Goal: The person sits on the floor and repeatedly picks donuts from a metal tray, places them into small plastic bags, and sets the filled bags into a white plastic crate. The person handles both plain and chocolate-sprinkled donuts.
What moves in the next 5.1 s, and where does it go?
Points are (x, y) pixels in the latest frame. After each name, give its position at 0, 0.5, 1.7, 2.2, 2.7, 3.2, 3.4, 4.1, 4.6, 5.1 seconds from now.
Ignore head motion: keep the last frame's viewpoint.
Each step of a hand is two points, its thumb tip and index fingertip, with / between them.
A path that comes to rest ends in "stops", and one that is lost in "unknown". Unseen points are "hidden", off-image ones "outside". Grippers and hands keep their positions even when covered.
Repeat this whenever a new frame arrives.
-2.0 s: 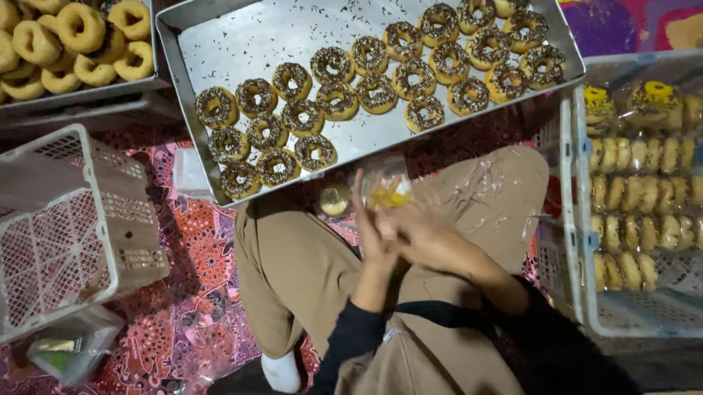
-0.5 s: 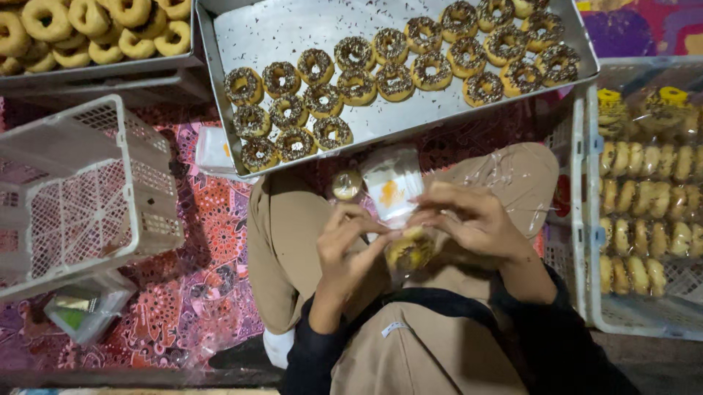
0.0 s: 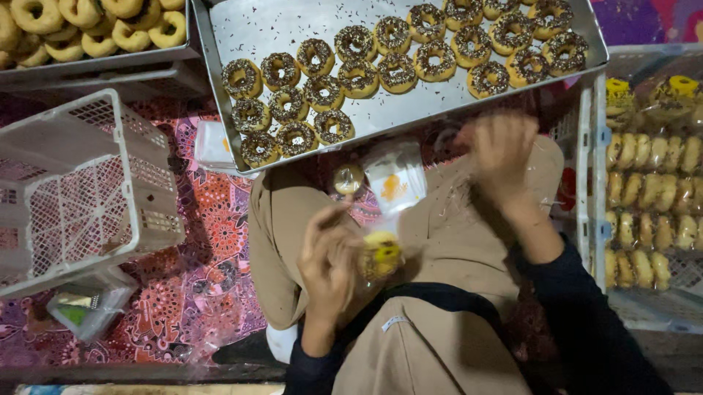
sprinkled donut: (380, 255) (334, 222) (346, 211) (333, 214) (350, 232) (366, 272) (519, 239) hidden hidden hidden
bagged donuts: (348, 179) (348, 179) (355, 188) (349, 196) (348, 208) (363, 255) (522, 216) hidden hidden hidden
clear bag with yellow logo: (380, 250) (334, 223) (346, 212) (333, 215) (350, 232) (366, 272) (519, 239) hidden hidden hidden
left hand: (350, 238)/(345, 223) (317, 221)/(313, 227) (333, 203)/(346, 193) (319, 208)/(349, 191) (345, 246)/(349, 224) (401, 287)/(383, 243) (466, 285)/(450, 225) (521, 259)/(512, 253) (279, 229)/(268, 221) (198, 283)/(206, 266)
right hand: (443, 194)/(439, 181) (346, 218)/(345, 225) (386, 212)/(382, 193) (440, 194)/(438, 187) (364, 264)/(366, 190) (362, 293)/(345, 243) (497, 253)/(529, 206) (666, 273)/outside (658, 237)/(678, 199) (392, 179)/(384, 160)

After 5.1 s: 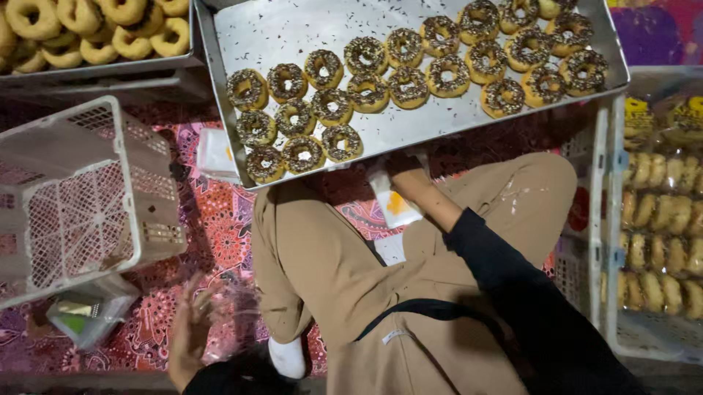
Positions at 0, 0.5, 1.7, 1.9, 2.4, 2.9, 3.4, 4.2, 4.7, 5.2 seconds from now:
sprinkled donut: (342, 143) (342, 143) (342, 143) (342, 143) (342, 143) (346, 136) (373, 223) (429, 265) (358, 267) (321, 233)
clear bag with yellow logo: hidden (392, 206) (423, 211) (420, 202) (346, 208) (276, 226) (373, 223) (429, 268) (358, 267) (323, 235)
left hand: (191, 292)/(201, 273) (251, 258)/(209, 231) (400, 187)/(382, 179) (430, 213)/(414, 182) (297, 199)/(307, 183) (246, 227)/(260, 208) (338, 211)/(347, 183) (433, 307)/(427, 295) (319, 236)/(323, 232) (301, 239)/(301, 249)
right hand: (394, 185)/(386, 164) (393, 206)/(386, 205) (458, 226)/(447, 211) (440, 225)/(434, 210) (369, 265)/(347, 230) (361, 150)/(351, 116) (407, 242)/(401, 213) (451, 298)/(441, 277) (421, 222)/(412, 195) (370, 218)/(365, 222)

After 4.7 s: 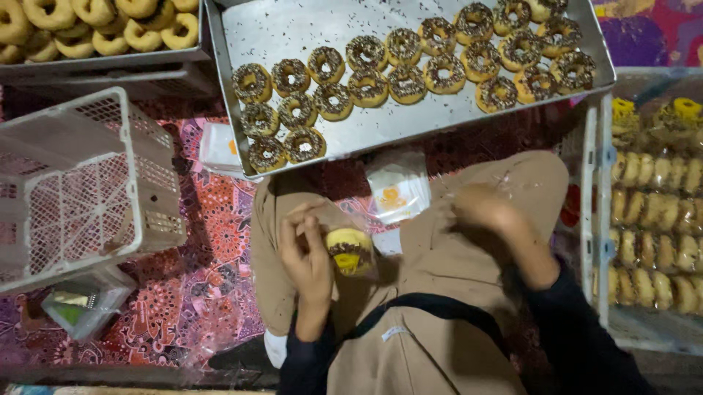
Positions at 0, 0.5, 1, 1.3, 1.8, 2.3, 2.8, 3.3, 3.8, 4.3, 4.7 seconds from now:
sprinkled donut: (348, 248) (314, 224) (335, 196) (346, 181) stops
sprinkled donut: (304, 145) (304, 145) (304, 145) (304, 145) (304, 145) (303, 131) (337, 204) (412, 286) (416, 246) (336, 210) (315, 225)
clear bag with yellow logo: (348, 248) (315, 225) (335, 196) (346, 181) stops
clear bag with yellow logo: hidden hidden (386, 193) (386, 176) (318, 213) (270, 213) (340, 207) (413, 282) (416, 247) (336, 211) (315, 227)
left hand: (311, 216)/(315, 213) (294, 228)/(294, 239) (354, 186)/(345, 189) (386, 181)/(372, 173) (289, 202)/(300, 194) (245, 217)/(258, 199) (319, 203)/(302, 163) (391, 242)/(392, 230) (409, 271)/(406, 253) (310, 207)/(308, 211) (297, 233)/(295, 237)
right hand: (411, 210)/(402, 184) (363, 213)/(357, 217) (389, 194)/(399, 185) (387, 198)/(388, 195) (348, 229)/(340, 215) (324, 146)/(314, 114) (370, 227)/(370, 204) (417, 253)/(411, 236) (426, 268)/(423, 250) (357, 201)/(358, 198) (360, 200)/(372, 184)

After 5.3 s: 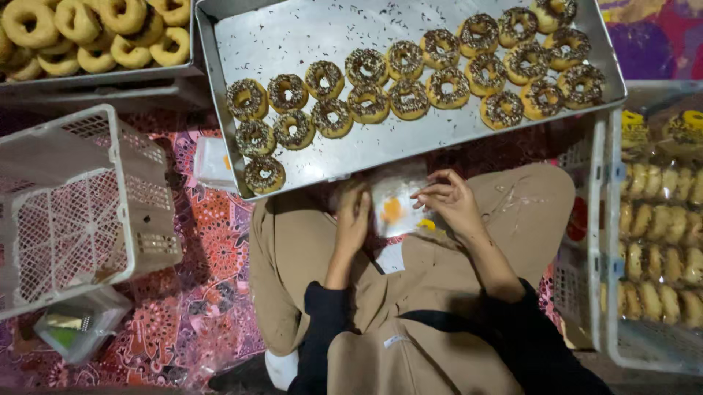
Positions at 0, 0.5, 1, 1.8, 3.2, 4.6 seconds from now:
sprinkled donut: (335, 219) (353, 197) stops
sprinkled donut: (264, 174) (264, 174) (264, 174) (264, 174) hidden (317, 216)
clear bag with yellow logo: (336, 220) (353, 197) stops
clear bag with yellow logo: (424, 221) (402, 243) (379, 209) (244, 252) (359, 277) (321, 224)
left hand: (366, 196)/(364, 187) (390, 216)/(406, 222) (405, 243)/(410, 229) (215, 250)/(224, 243) (339, 253)/(331, 216) (296, 229)/(288, 229)
right hand: (423, 198)/(430, 181) (412, 244)/(402, 228) (405, 254)/(399, 237) (285, 234)/(287, 222) (387, 274)/(371, 255) (342, 218)/(343, 220)

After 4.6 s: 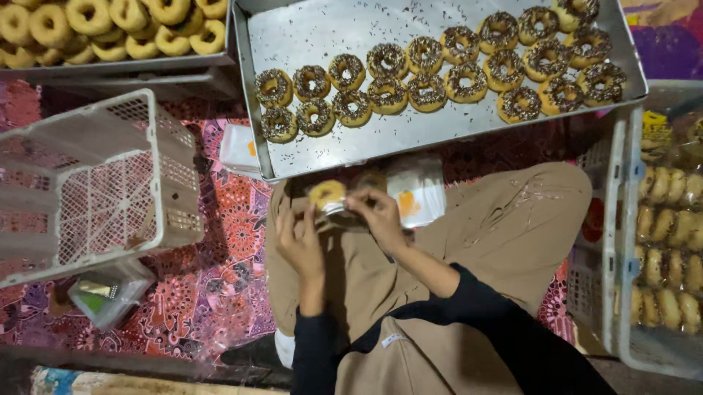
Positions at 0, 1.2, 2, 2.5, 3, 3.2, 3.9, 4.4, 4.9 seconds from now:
sprinkled donut: (328, 197) (368, 191) (368, 191) (368, 191) (368, 191) (368, 191) (368, 191) (367, 195) hidden
sprinkled donut: (518, 104) (518, 104) (508, 93) (359, 200) (445, 281) (429, 249) (329, 210) (400, 228) (436, 228)
clear bag with yellow logo: (332, 204) (368, 191) (368, 191) (368, 191) (368, 191) (368, 191) (368, 191) (367, 195) hidden
clear bag with yellow logo: hidden (478, 184) (354, 188) (367, 202) (444, 278) (428, 252) (332, 212) (400, 228) (437, 227)
left hand: (308, 208)/(300, 208) (442, 200)/(449, 182) (328, 182)/(341, 175) (357, 208)/(328, 171) (404, 260)/(406, 256) (412, 269)/(407, 275) (317, 221)/(310, 223) (368, 205)/(360, 197) (379, 192)/(376, 182)
right hand: (353, 202)/(353, 205) (446, 226)/(443, 204) (491, 118)/(532, 76) (401, 229)/(400, 204) (450, 251)/(433, 229) (434, 295)/(425, 273) (352, 216)/(353, 216) (409, 218)/(402, 211) (452, 220)/(433, 210)

